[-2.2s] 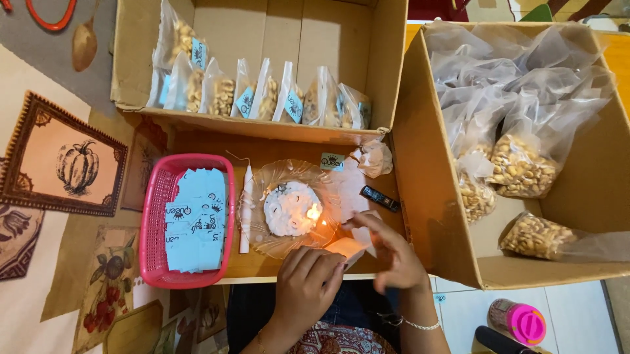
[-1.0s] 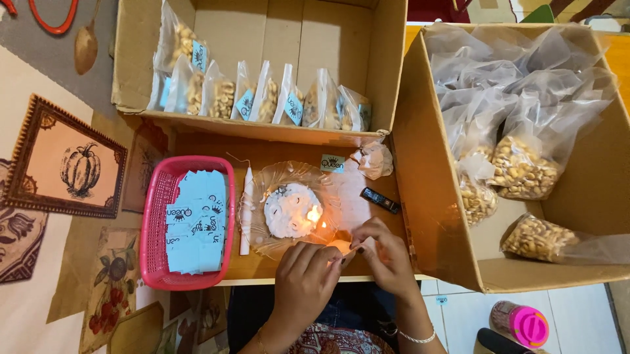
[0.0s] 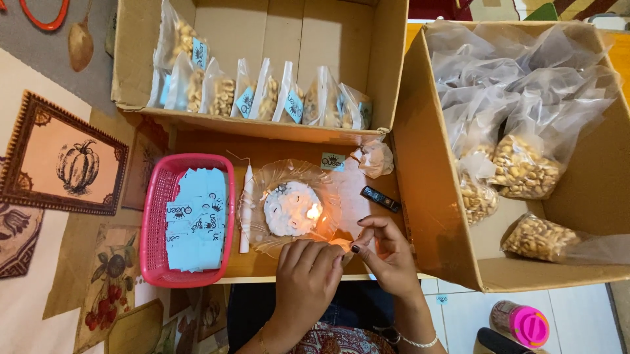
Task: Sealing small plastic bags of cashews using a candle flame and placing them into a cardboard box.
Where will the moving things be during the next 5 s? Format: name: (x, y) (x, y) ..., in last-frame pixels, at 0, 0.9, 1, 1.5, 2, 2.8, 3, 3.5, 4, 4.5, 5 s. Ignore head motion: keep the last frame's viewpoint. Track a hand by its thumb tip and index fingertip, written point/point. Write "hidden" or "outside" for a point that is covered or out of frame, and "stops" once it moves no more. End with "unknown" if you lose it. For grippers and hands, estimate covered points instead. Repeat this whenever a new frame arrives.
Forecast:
small clear plastic bag of cashews: (343, 248) (344, 249) (344, 250) (347, 252) (342, 256) (340, 261) (342, 260) (339, 258) (340, 255) (340, 257) (334, 256)
left hand: (338, 257)/(340, 250) (343, 257)/(339, 254) (340, 258)/(340, 254) (337, 256)/(336, 255) (337, 255)/(336, 253) (318, 249)/(320, 242) (314, 243)/(312, 231) (305, 237)/(294, 227) (307, 235)/(299, 226) (313, 237)/(308, 226) (312, 235)/(308, 230)
right hand: (355, 244)/(359, 224) (350, 246)/(352, 249) (351, 248)/(351, 252) (346, 248)/(346, 253) (350, 247)/(343, 251) (353, 228)/(351, 228) (349, 225)/(347, 225) (342, 215)/(338, 216) (347, 213)/(343, 217) (332, 218)/(330, 214) (336, 220)/(338, 222)

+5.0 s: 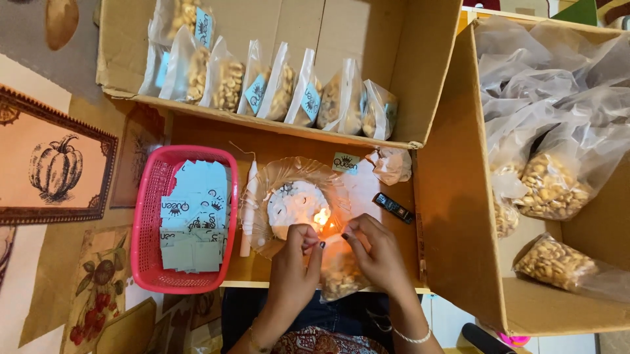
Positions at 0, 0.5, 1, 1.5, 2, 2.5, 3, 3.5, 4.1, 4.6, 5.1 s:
small clear plastic bag of cashews: (341, 271) (354, 259) (356, 267) (358, 262) (348, 268) (350, 269) (349, 269) (338, 274) stops
left hand: (319, 246)/(314, 240) (351, 284)/(353, 280) (368, 305)/(369, 294) (369, 301)/(376, 291) (332, 248)/(332, 247) (325, 247)/(322, 251) (317, 245)/(317, 248) (308, 243)/(307, 244) (303, 236)/(302, 240) stops
right hand: (345, 233)/(347, 234) (382, 263)/(376, 265) (389, 276)/(380, 277) (393, 275)/(386, 276) (358, 234)/(356, 233) (352, 231)/(351, 227) (358, 230)/(346, 223) (346, 230)/(338, 226) (350, 240)/(336, 218) (349, 225)/(346, 217) (342, 224)/(341, 217)

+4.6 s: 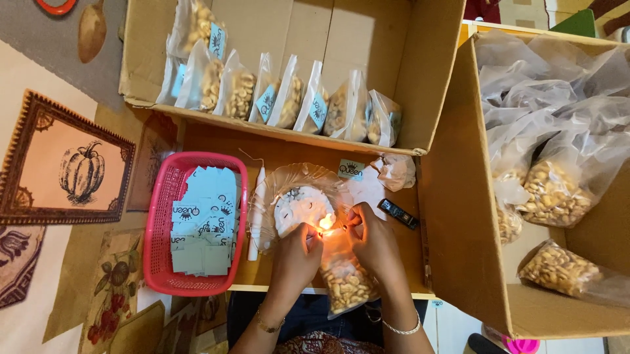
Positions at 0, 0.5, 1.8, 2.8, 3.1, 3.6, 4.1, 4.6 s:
small clear plastic bag of cashews: (345, 276) (343, 277) (381, 278) (378, 269) (374, 271) (371, 272) stops
left hand: (316, 239)/(314, 245) (312, 239)/(311, 247) (357, 273)/(363, 265) (357, 277)/(362, 273) (359, 280)/(363, 279) stops
right hand: (355, 230)/(351, 222) (348, 229)/(347, 222) (402, 265)/(396, 259) (404, 266)/(400, 264) (392, 268)/(392, 266) (383, 271)/(384, 271) (383, 273)/(386, 270) (378, 275)/(379, 272)

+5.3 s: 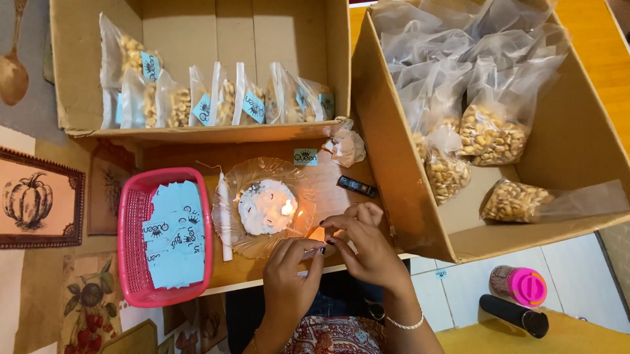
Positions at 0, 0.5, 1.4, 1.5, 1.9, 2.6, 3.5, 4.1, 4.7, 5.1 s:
right hand: (330, 239)/(324, 225) (332, 237)/(335, 238) (338, 236)/(337, 236) (338, 237)/(339, 236) (340, 240)/(340, 243) (340, 241)/(336, 239) (338, 247)/(337, 250) (339, 246)/(339, 247) stops

